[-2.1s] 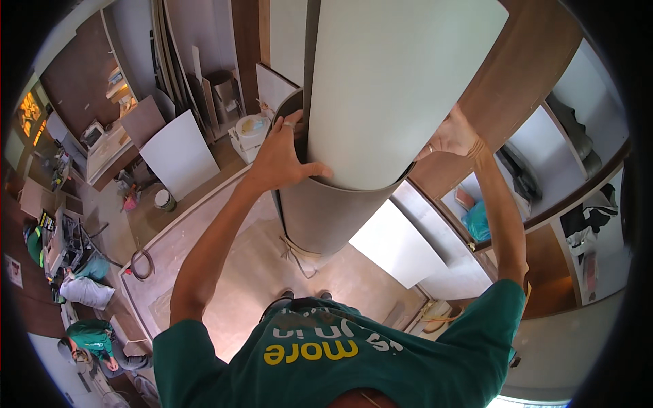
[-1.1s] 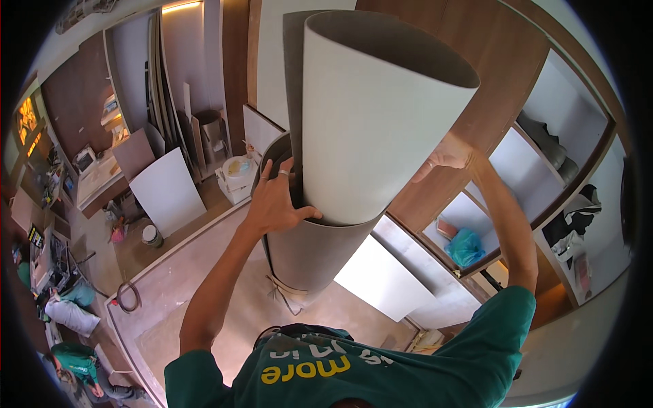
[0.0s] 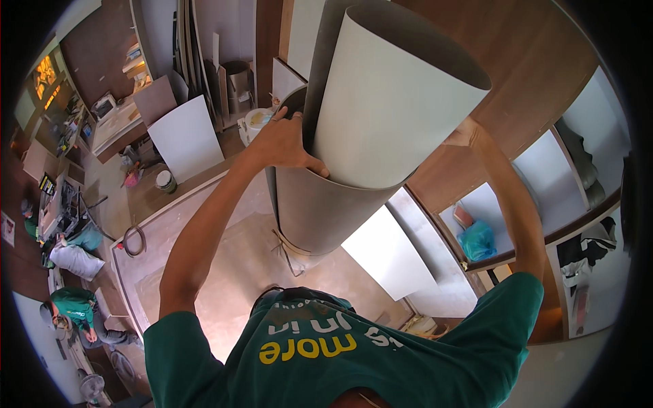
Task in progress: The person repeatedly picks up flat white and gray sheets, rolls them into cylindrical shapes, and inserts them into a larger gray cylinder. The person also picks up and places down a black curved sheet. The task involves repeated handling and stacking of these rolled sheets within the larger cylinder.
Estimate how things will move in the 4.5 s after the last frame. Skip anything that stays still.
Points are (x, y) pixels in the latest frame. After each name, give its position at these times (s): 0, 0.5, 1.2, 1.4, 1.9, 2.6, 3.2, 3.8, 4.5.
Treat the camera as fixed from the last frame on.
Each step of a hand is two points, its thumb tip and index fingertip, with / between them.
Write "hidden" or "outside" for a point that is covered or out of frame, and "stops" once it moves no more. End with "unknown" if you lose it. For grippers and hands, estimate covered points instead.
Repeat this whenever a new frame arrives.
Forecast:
white rolled sheet with gray inside: (390, 100) (403, 99) (372, 103) (380, 104) (353, 126) (339, 135) hidden hidden hidden
left hand: (324, 176)/(290, 115) (342, 170)/(301, 116) (293, 152)/(301, 90) outside (297, 71)/(308, 57) (299, 115)/(295, 119) (326, 123)/(324, 122) (254, 160)/(239, 143) (245, 362)/(232, 363)
right hand: (430, 91)/(409, 106) (480, 69)/(473, 51) (454, 74)/(443, 49) (463, 73)/(453, 49) (367, 153)/(375, 138) (357, 204)/(342, 205) (383, 203)/(372, 202) (350, 214)/(319, 202) (206, 335)/(193, 336)

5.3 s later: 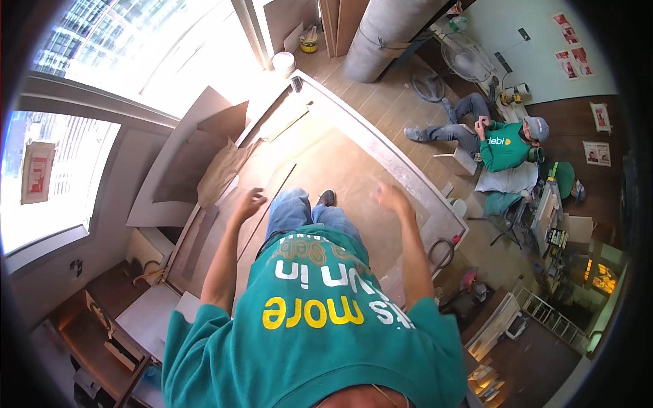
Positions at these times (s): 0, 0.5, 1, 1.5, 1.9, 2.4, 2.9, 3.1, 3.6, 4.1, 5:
white sheet with dark gray backing: (290, 18) (290, 18) (290, 18) (290, 18) (290, 18) (287, 16) (294, 5) (286, 4) (260, 18) (323, 19) (431, 245)
left hand: (266, 199)/(262, 190) (263, 195)/(259, 195) (234, 115)/(232, 116) (317, 181)/(315, 189) (305, 163)/(305, 171) (308, 154)/(308, 163) (284, 143)/(284, 150) (280, 146)/(281, 149) (270, 119)/(272, 121) (282, 123)/(283, 125) (328, 129)/(329, 131)
right hand: (371, 195)/(374, 177) (363, 134)/(361, 129) (363, 90)/(363, 91) (291, 10)/(292, 10) (279, 1)/(291, 6) (282, 18)/(285, 16) (270, 10)/(274, 12) (264, 17)/(270, 13) (235, 23)/(242, 12) (293, 29)/(290, 28) (399, 245)/(400, 239)

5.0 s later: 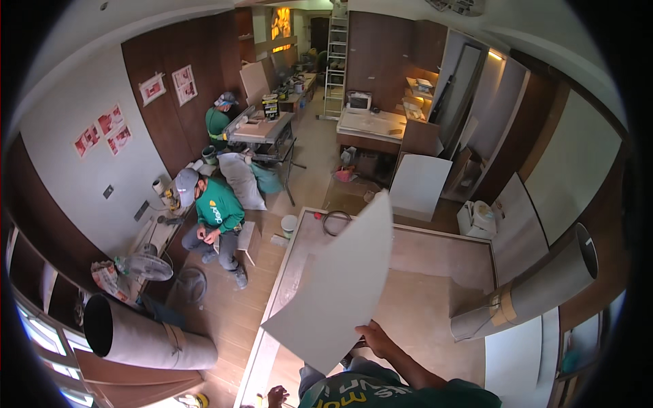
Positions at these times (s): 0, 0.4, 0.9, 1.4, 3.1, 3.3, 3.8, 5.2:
white sheet with dark gray backing: (342, 288) (388, 296) (417, 340) (437, 328) (415, 289) (410, 294) (406, 297) (395, 303)
left hand: (282, 388)/(282, 386) (305, 296)/(304, 288) (423, 344)/(425, 334) (430, 338)/(431, 335) (387, 304)/(387, 306) (384, 309)/(382, 308) (384, 303)/(383, 303) (375, 319)/(391, 308)
right hand: (356, 328)/(351, 323) (382, 325)/(377, 323) (398, 338)/(392, 335) (424, 322)/(418, 314) (413, 329)/(413, 328) (406, 328)/(406, 330) (388, 322)/(390, 310) (389, 312)/(389, 308)

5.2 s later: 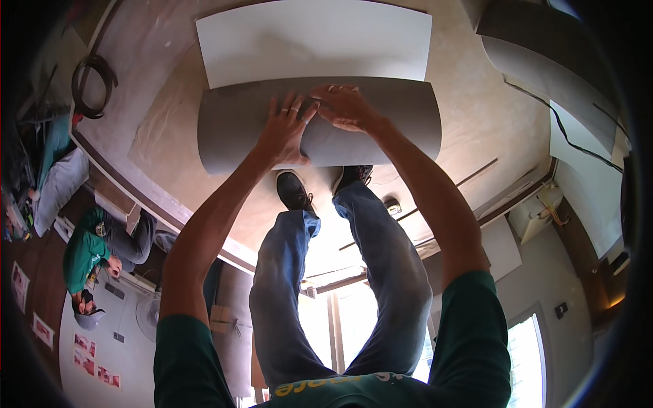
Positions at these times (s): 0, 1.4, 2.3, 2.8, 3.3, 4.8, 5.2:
white sheet with dark gray backing: (316, 97) (307, 103) (313, 120) (314, 125) (311, 131) (327, 138) (323, 146)
right hand: (320, 111)/(314, 94) (321, 40)/(325, 25) (333, 159)/(327, 107) (338, 163)/(334, 130) (336, 168)/(327, 138) (339, 147)/(349, 114) (323, 179)/(335, 129)

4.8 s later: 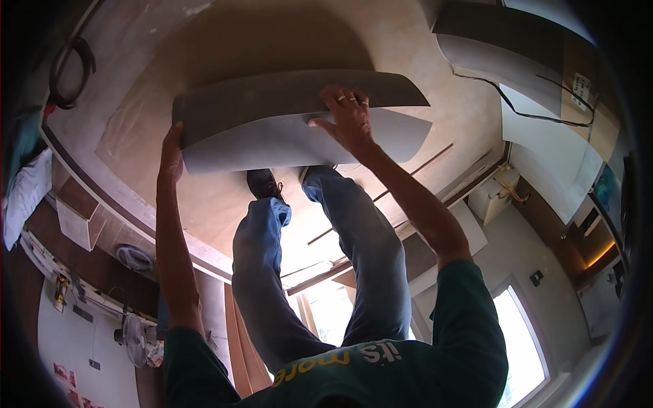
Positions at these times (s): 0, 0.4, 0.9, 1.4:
white sheet with dark gray backing: (301, 120) (296, 129) (300, 113) (289, 112)
left hand: (180, 122)/(189, 118) (170, 112)/(175, 113) (292, 148)/(300, 109) (288, 144)/(287, 109)
right hand: (312, 127)/(323, 95) (299, 158)/(310, 109) (311, 94)/(313, 63) (306, 144)/(304, 94)

